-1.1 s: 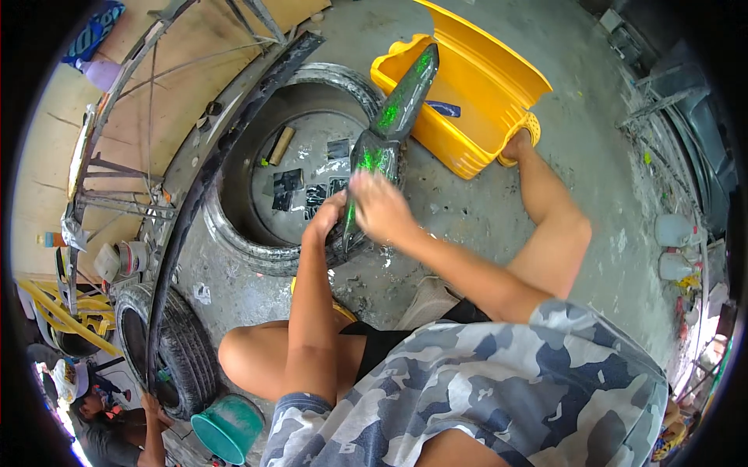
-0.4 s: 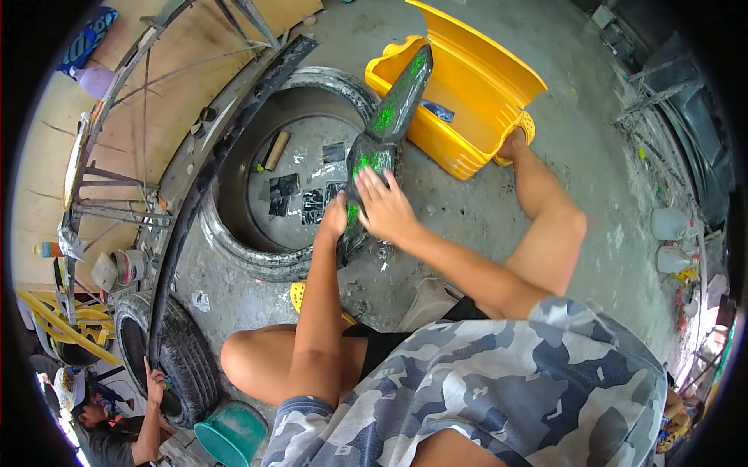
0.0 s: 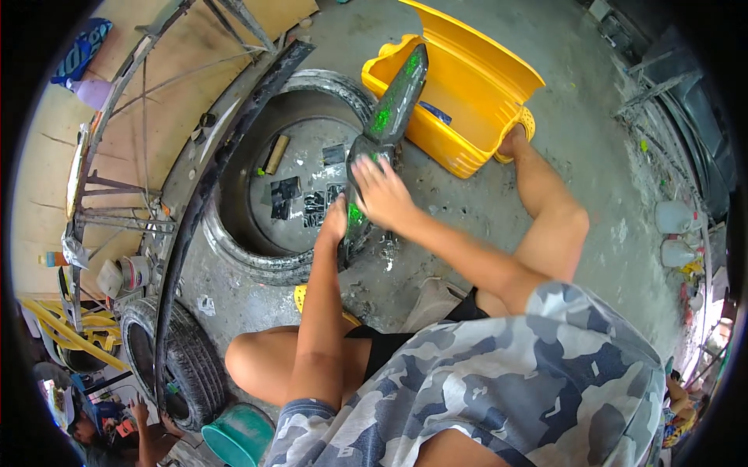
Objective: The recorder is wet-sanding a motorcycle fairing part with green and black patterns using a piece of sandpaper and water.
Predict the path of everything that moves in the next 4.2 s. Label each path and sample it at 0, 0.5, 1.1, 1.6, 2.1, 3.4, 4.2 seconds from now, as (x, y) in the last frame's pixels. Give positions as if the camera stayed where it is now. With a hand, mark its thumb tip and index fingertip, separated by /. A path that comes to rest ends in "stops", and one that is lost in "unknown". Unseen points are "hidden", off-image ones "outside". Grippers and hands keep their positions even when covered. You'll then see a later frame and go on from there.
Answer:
green and black motorcycle fairing: (379, 140) (387, 137) (383, 137) (386, 139) (383, 133) (363, 125) (364, 120)
dark sandpaper piece: hidden hidden (366, 153) (360, 160) (465, 204) (373, 147) (375, 151)
left hand: (339, 192)/(343, 198) (343, 190)/(347, 198) (342, 191)/(345, 201) (344, 193)/(347, 201) (356, 172)/(351, 170) (384, 191)/(355, 176) (378, 192)/(349, 178)
right hand: (356, 196)/(357, 165) (363, 170)/(362, 141) (371, 176)/(366, 145) (364, 172)/(364, 143) (466, 191)/(459, 192) (386, 155)/(363, 137) (386, 154)/(359, 134)

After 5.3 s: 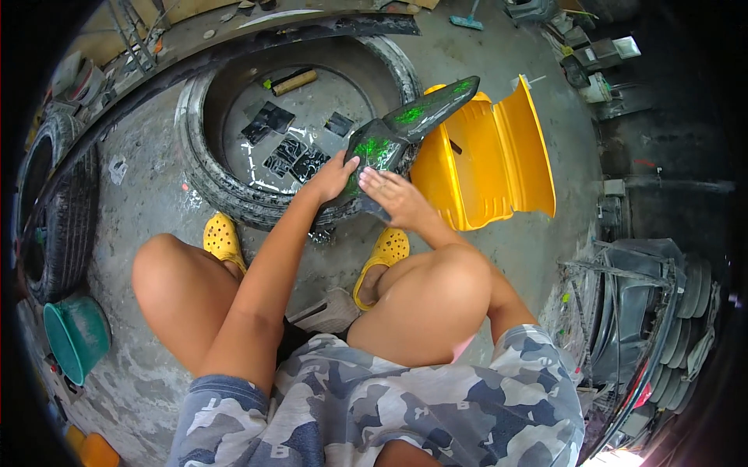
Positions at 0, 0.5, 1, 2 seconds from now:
dark sandpaper piece: (373, 205) (376, 198) (380, 191) (387, 176)
right hand: (382, 209)/(362, 184) (384, 195)/(371, 169) (387, 195)/(380, 166) (395, 181)/(397, 151)

